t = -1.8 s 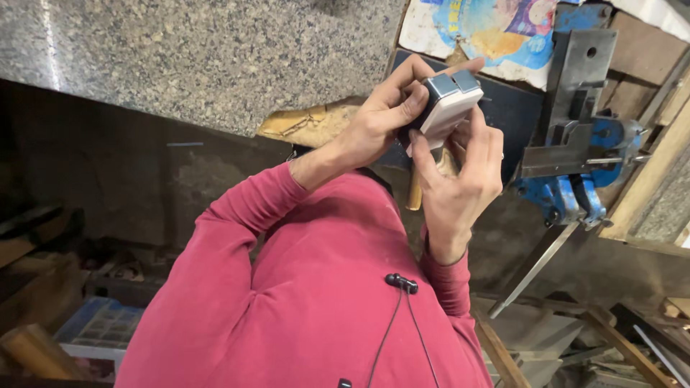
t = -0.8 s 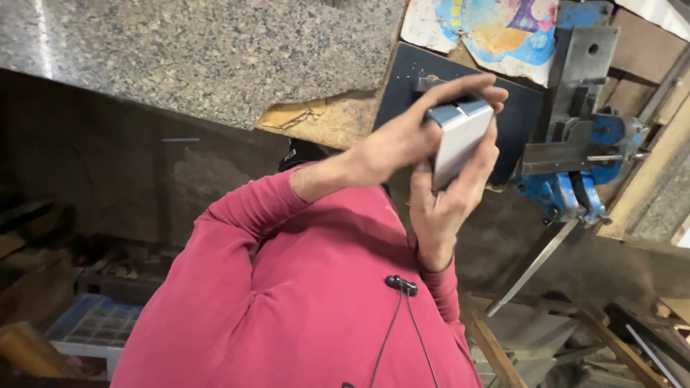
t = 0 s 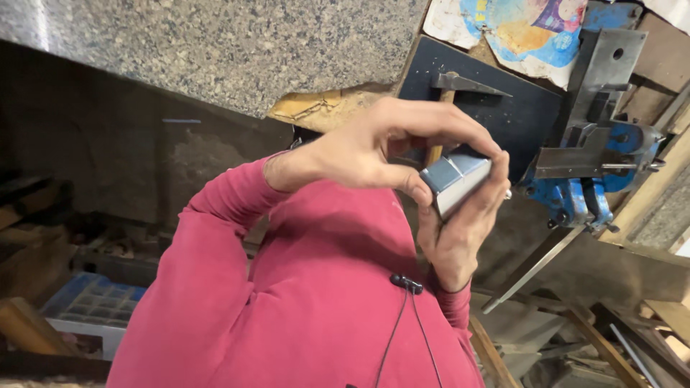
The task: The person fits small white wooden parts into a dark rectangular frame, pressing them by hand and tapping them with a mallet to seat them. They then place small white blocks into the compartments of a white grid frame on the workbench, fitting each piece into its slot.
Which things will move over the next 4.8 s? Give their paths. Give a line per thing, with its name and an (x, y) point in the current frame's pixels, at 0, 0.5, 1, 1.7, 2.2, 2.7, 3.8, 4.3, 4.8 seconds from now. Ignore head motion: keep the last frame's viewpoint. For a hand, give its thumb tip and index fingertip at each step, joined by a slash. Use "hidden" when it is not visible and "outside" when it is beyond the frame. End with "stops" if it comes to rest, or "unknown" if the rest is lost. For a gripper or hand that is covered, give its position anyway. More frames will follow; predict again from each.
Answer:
dark rectangular metal frame: (453, 176) (450, 210) (407, 165) (465, 163) (646, 243) (677, 250) (623, 285) (529, 295) (517, 296)
white-faced wooden block: (464, 192) (452, 220) (408, 173) (480, 178) (672, 259) outside (654, 312) (556, 315) (544, 315)
left hand: (420, 205)/(480, 150) (400, 220)/(465, 181) (371, 167)/(437, 120) (429, 154)/(452, 116) (627, 223)/(647, 214) (672, 237)/(686, 226) (634, 280)/(676, 231) (546, 287)/(567, 255) (534, 288)/(550, 257)
right hand: (418, 188)/(507, 158) (418, 230)/(511, 187) (382, 240)/(502, 173) (514, 226)/(576, 212) (656, 238)/(663, 239) (682, 216)/outside (689, 323)/(683, 269) (575, 304)/(566, 272) (559, 315)/(550, 280)

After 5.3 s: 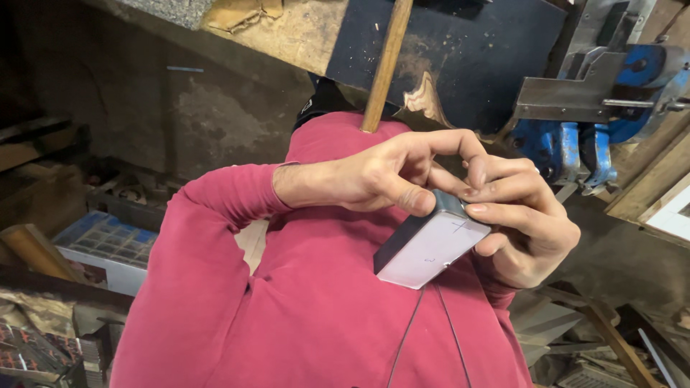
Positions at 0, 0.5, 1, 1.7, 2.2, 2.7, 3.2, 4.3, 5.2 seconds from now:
dark rectangular metal frame: (423, 231) (433, 194) (433, 178) outside outside outside (433, 265) (470, 227) (488, 220)
white-faced wooden block: (433, 249) (447, 205) (445, 193) (369, 29) outside stops
hammer with wooden handle: (392, 45) (392, 45) (392, 45) (392, 45) (408, 32) (454, 153) (454, 347) (432, 319) (465, 266)
left hand: (429, 211)/(467, 181) (439, 157)/(473, 128) (424, 147)/(474, 109) (341, 4)/(363, 14) outside (357, 35)/(362, 12) (425, 270)/(434, 269) (463, 226)/(469, 224) (476, 213)/(484, 211)
right hand: (478, 250)/(475, 206) (499, 197)/(489, 146) (496, 215)/(518, 129) (397, 37)/(379, 27) (386, 49)/(430, 28) (426, 140)/(439, 121) (449, 326)/(454, 331) (425, 306)/(431, 307) (449, 261)/(471, 269)

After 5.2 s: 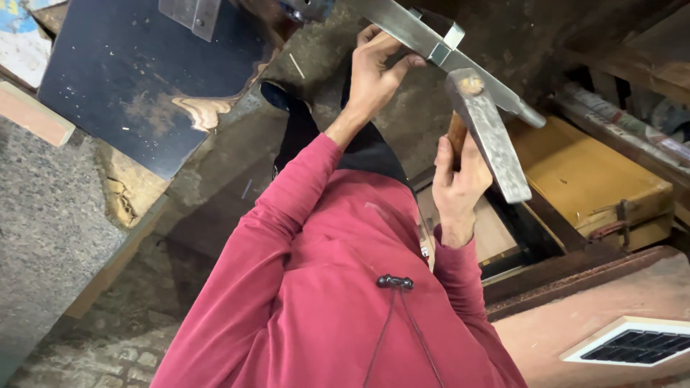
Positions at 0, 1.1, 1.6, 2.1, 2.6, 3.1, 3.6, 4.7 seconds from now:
dark rectangular metal frame: (437, 45) (442, 44) (444, 43) (441, 41) (515, 119) (471, 130) (186, 80) outside
hammer with wooden handle: (466, 121) (468, 114) (457, 100) (470, 143) (511, 205) (495, 212) (241, 137) (157, 108)
long steel bender lever: (447, 56) (447, 56) (447, 56) (447, 56) (447, 56) (447, 56) (447, 56) (506, 55)
left hand: (417, 59)/(419, 47) (421, 55)/(425, 46) (423, 63)/(425, 48) (424, 52)/(421, 41) (502, 119)/(514, 109) (454, 125)/(459, 121) (156, 95)/(149, 47) outside
right hand: (442, 139)/(470, 120) (441, 120)/(468, 99) (442, 124)/(470, 102) (463, 149)/(494, 132) (502, 206)/(538, 196) (482, 212)/(519, 197) (244, 145)/(223, 108) (517, 105)/(545, 94)

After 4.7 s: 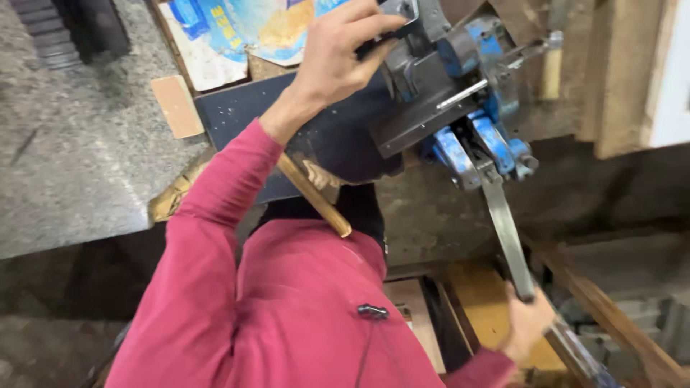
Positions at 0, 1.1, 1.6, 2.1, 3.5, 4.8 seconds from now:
dark rectangular metal frame: (390, 30) hidden hidden hidden outside (42, 157)
white-faced wooden block: (177, 106) (177, 106) (177, 106) (177, 106) outside (193, 117)
long steel bender lever: (508, 239) (500, 241) (505, 238) (504, 224) (238, 299) (238, 299)
right hand: (507, 278)/(526, 280) (511, 280)/(522, 284) (512, 278)/(522, 278) (498, 261)/(520, 260) (42, 205)/outside (190, 131)/(187, 99)

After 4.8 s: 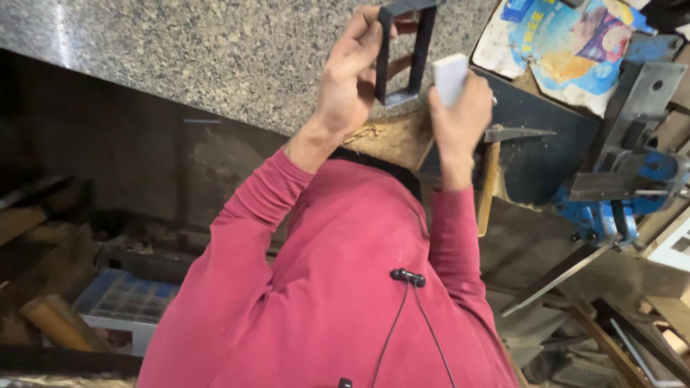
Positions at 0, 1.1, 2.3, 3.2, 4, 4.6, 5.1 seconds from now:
dark rectangular metal frame: (405, 52) (465, 83) (497, 216) (471, 228) (478, 230) (488, 217) (489, 208)
white-faced wooden block: (450, 81) (471, 102) (502, 228) (480, 249) (485, 248) (494, 236) (494, 228)
left hand: (373, 27)/(388, 30) (444, 60)/(466, 45) (459, 240)/(531, 196) (448, 229)/(487, 201) (459, 228)/(483, 210) (461, 214)/(498, 211) (464, 207)/(494, 201)
right hand: (433, 89)/(463, 66) (448, 129)/(509, 83) (444, 229)/(529, 196) (435, 246)/(523, 212) (439, 233)/(536, 215) (449, 224)/(547, 208) (447, 212)/(543, 203)

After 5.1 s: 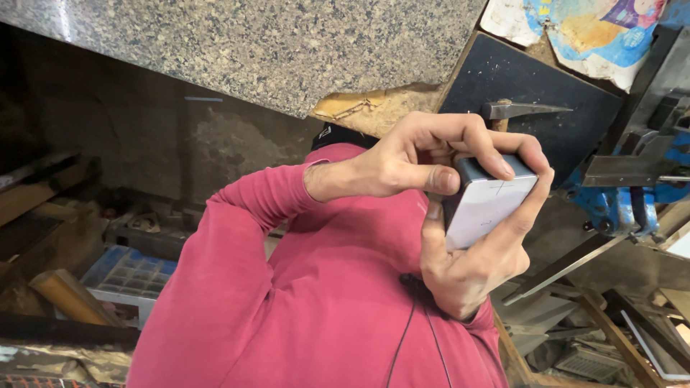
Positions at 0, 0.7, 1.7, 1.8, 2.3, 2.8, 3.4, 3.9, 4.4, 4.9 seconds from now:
dark rectangular metal frame: (483, 189) (494, 170) outside outside outside outside outside outside outside (517, 76)
white-faced wooden block: (487, 211) (502, 186) hidden hidden outside outside outside outside outside (519, 104)
hammer with wooden handle: (499, 124) (499, 124) (503, 133) (499, 138) (524, 42) outside outside outside (487, 121) (501, 135)
left hand: (450, 186)/(489, 181) (486, 188)/(504, 148) outside outside outside outside outside outside outside (513, 62)/(538, 51)
right hand: (439, 193)/(548, 183) (444, 190)/(531, 156) (486, 138)/(534, 122) (480, 150)/(511, 135) (494, 89)/(527, 55) outside outside outside (478, 120)/(494, 95) (524, 129)/(565, 84)

